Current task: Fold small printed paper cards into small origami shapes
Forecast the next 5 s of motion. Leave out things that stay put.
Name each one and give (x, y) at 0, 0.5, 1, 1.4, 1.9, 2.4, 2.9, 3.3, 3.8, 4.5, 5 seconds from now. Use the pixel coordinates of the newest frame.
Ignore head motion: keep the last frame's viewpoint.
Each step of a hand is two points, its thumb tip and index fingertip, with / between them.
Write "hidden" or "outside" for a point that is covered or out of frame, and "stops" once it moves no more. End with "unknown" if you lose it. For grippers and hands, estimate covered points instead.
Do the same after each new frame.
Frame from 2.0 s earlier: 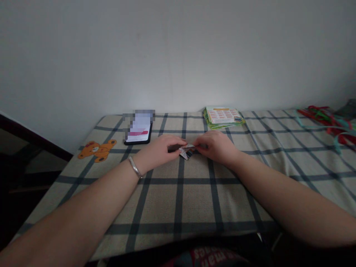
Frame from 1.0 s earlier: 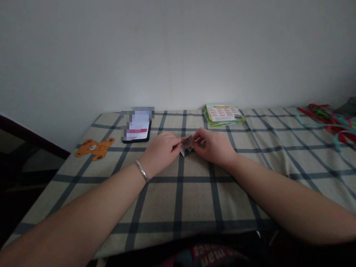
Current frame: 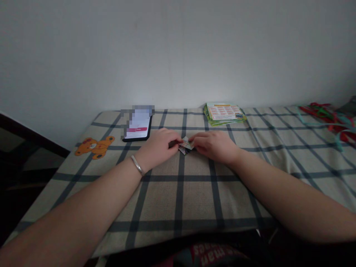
left hand: (179, 145)/(181, 145) (178, 145)/(181, 146) (178, 145)/(179, 147) (178, 145)/(178, 147) (177, 148)/(180, 147) (178, 152)/(181, 148) (183, 151)/(185, 145) (184, 149)/(189, 141) (182, 151)/(186, 141) (173, 156)/(180, 148) unknown
right hand: (197, 146)/(194, 147) (194, 150)/(191, 151) (194, 152)/(188, 151) stops

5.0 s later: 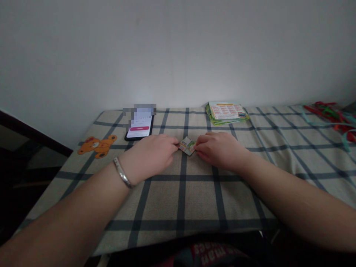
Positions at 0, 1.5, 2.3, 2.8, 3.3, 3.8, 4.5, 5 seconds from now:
small folded printed paper: (187, 146) (188, 147) (190, 150) (191, 151) stops
right hand: (199, 151)/(200, 153) (193, 154)/(189, 150) (196, 152)/(195, 154) (201, 150)/(202, 151) stops

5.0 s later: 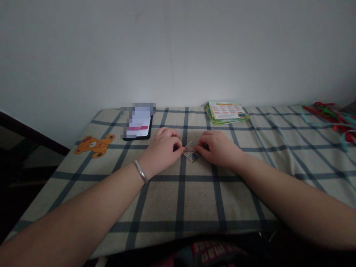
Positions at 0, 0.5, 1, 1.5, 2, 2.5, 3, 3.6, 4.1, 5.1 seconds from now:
small folded printed paper: (191, 152) (192, 150) (188, 145) stops
left hand: (184, 148)/(180, 152) (186, 148)/(181, 150) (188, 145)/(187, 136) (188, 142)/(188, 141) (188, 143)/(186, 144) (190, 145)/(190, 138) (191, 145)/(189, 144) (189, 143)/(187, 150) (189, 146)/(184, 152) (189, 148)/(184, 154)
right hand: (196, 147)/(202, 151) (197, 148)/(197, 147) (196, 148)/(197, 150) (194, 147)/(196, 148) (193, 146)/(198, 146) (193, 147)/(197, 143) (193, 146)/(195, 144) (197, 142)/(197, 143) (195, 143)/(197, 144) (194, 151)/(193, 151)

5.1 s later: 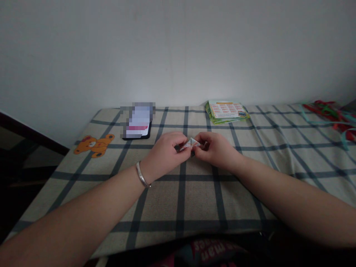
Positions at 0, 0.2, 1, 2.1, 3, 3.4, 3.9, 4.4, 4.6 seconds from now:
left hand: (189, 148)/(184, 154) (189, 148)/(185, 154) (189, 147)/(182, 153) (189, 144)/(183, 151) (184, 141)/(177, 148) (185, 140)/(186, 133) (184, 137)/(182, 139) (181, 140)/(181, 142) (180, 140)/(180, 141)
right hand: (194, 151)/(194, 151) (195, 150)/(195, 151) (196, 149)/(199, 150) (193, 146)/(197, 149) (197, 140)/(201, 142) (200, 143)/(201, 144) (200, 142)/(199, 142) (198, 148)/(194, 144) (199, 146)/(196, 143)

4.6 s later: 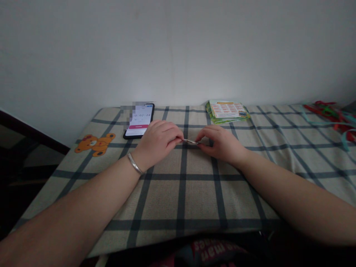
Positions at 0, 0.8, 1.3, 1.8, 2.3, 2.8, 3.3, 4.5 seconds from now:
small folded printed paper: (190, 142) (187, 151) (191, 150) (191, 150) (192, 150) stops
left hand: (181, 139)/(180, 141) (181, 146)/(183, 147) (187, 156)/(187, 154) (188, 155)/(186, 156) (186, 153)/(183, 156) (184, 153)/(181, 157) (184, 152)/(182, 155) (187, 149)/(184, 152)
right hand: (200, 145)/(197, 143) (197, 159)/(190, 157) (195, 159)/(194, 156) (195, 159)/(198, 159) (199, 158)/(198, 157) (201, 152)/(202, 152) (200, 148)/(200, 150) (200, 146)/(199, 149)

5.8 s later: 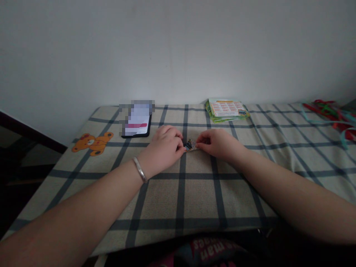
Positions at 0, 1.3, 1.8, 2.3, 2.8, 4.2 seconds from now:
small folded printed paper: (190, 146) (199, 148) stops
left hand: (185, 148)/(181, 152) (189, 158)/(196, 154) (187, 156)/(197, 153) (183, 153)/(197, 153) (180, 151)/(193, 146) (190, 161)/(197, 154)
right hand: (198, 146)/(198, 147) (211, 142)/(208, 144) (209, 143)/(208, 144) (203, 145)/(200, 146) (199, 144)/(197, 145) (206, 144)/(201, 147)

